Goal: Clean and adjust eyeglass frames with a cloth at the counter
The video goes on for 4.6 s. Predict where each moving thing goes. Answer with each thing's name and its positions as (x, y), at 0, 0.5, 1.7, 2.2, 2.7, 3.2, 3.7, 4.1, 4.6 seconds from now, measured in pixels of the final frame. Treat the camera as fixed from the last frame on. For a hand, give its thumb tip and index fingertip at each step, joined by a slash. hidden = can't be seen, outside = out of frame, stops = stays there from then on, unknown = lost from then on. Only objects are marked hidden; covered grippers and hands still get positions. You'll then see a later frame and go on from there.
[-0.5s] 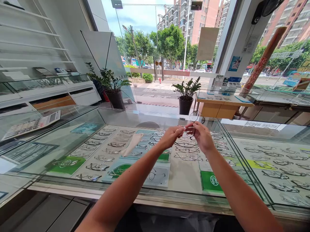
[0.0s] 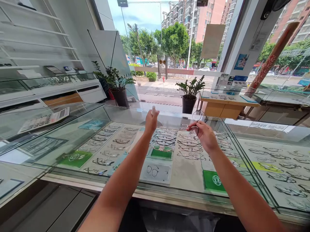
small clear spray bottle: (154, 111) (133, 118) (138, 119) stops
beige cleaning cloth: (138, 138) (138, 138) hidden hidden (186, 132) stops
left hand: (157, 111)/(157, 115) (140, 120)/(138, 118) unknown

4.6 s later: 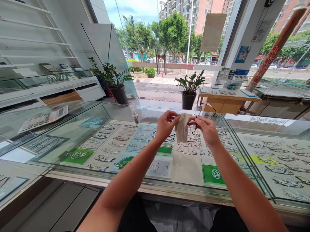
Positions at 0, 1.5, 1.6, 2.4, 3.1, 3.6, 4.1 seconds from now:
thin round-rimmed eyeglasses: (197, 119) (197, 119) (198, 118) (191, 127) (193, 124) stops
beige cleaning cloth: (182, 128) (178, 127) (176, 127) (177, 137) (175, 132) (176, 133) (180, 123)
left hand: (180, 117)/(177, 117) (181, 115)/(174, 115) (181, 115)/(174, 115) (181, 126)/(177, 126) (171, 121)/(169, 117) (175, 122)/(169, 125) (177, 114)/(172, 117)
right hand: (195, 119)/(189, 119) (195, 118)/(189, 119) (196, 118)/(190, 119) (189, 129)/(182, 132) (192, 124)/(185, 128) (193, 123)/(186, 126) (193, 123)/(186, 126)

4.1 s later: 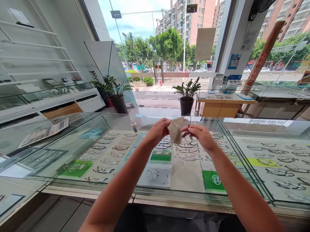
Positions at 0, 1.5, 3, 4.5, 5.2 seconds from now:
thin round-rimmed eyeglasses: (189, 130) (180, 137) (179, 136) (188, 112) (187, 113)
beige cleaning cloth: (176, 130) (179, 130) (174, 134) (176, 113) (177, 112)
left hand: (173, 121)/(169, 125) (179, 131)/(178, 130) (179, 131)/(176, 131) (185, 92)/(181, 103) (190, 109)/(182, 105)
right hand: (188, 129)/(182, 132) (179, 138)/(175, 145) (179, 138)/(174, 143) (188, 109)/(184, 116) (187, 112)/(186, 114)

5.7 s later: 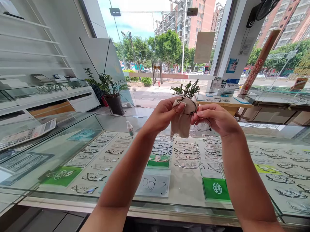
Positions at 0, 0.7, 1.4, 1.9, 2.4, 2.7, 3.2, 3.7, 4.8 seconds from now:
thin round-rimmed eyeglasses: (197, 116) (194, 112) (198, 106) (196, 106) (198, 106) (197, 106) (197, 104) (196, 103) (192, 96)
beige cleaning cloth: (182, 119) (183, 115) (186, 122) stops
left hand: (189, 105)/(186, 112) (183, 95)/(185, 105) (193, 105)/(194, 115) (194, 105)/(195, 113) (196, 112)/(196, 114) (197, 117)/(196, 114) (199, 115)/(197, 111) (200, 115)/(196, 112) (196, 102)/(194, 107)
right hand: (196, 115)/(196, 118) (194, 109)/(191, 111) (200, 100)/(199, 99) (197, 100)/(195, 100) (199, 99)/(196, 100) (199, 99)/(195, 101) (200, 98)/(198, 98) (199, 98)/(196, 100) (192, 101)/(188, 101)

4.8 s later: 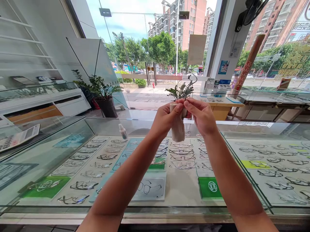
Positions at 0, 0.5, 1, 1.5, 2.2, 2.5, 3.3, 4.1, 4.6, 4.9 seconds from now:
thin round-rimmed eyeglasses: (183, 98) (184, 99) (177, 96) (183, 98) (183, 98) (185, 98) stops
left hand: (186, 103)/(186, 109) (190, 112)/(186, 107) (184, 109)/(180, 104) (183, 108)/(184, 110) (184, 107)/(184, 110) (185, 108)/(186, 111) (186, 105)/(186, 109) (188, 114)/(189, 113) (189, 110)/(187, 110) (184, 105)/(185, 111)
right hand: (183, 102)/(179, 102) (183, 103)/(178, 104) (175, 119)/(171, 102) (180, 113)/(176, 102) (184, 106)/(178, 101) (186, 103)/(182, 101) (185, 103)/(179, 101) (189, 102)/(187, 102) (185, 102)/(183, 102) (186, 101)/(181, 101)

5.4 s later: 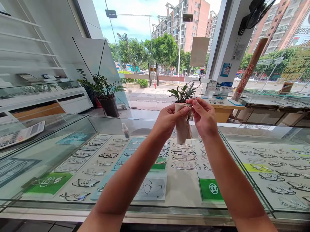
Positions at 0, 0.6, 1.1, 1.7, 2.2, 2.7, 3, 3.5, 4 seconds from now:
thin round-rimmed eyeglasses: (192, 102) (193, 101) (192, 100) (188, 110) (191, 119) (186, 104) (180, 95) (182, 94) (182, 93)
beige cleaning cloth: (183, 125) (177, 120) (136, 133) (142, 136) hidden hidden hidden hidden hidden
left hand: (191, 107)/(187, 108) (182, 102)/(181, 104) (148, 119)/(146, 118) (153, 107)/(151, 104) (191, 126)/(188, 102) (185, 111)/(175, 93) (176, 99)/(162, 87) (177, 99)/(165, 88) (175, 98)/(164, 90)
right hand: (192, 101)/(190, 102) (198, 99)/(193, 101) (195, 102)/(192, 105) (190, 107)/(189, 111) (196, 118)/(197, 123) (206, 98)/(199, 99) (193, 103)/(200, 92) (195, 99)/(203, 92) (193, 100)/(200, 95)

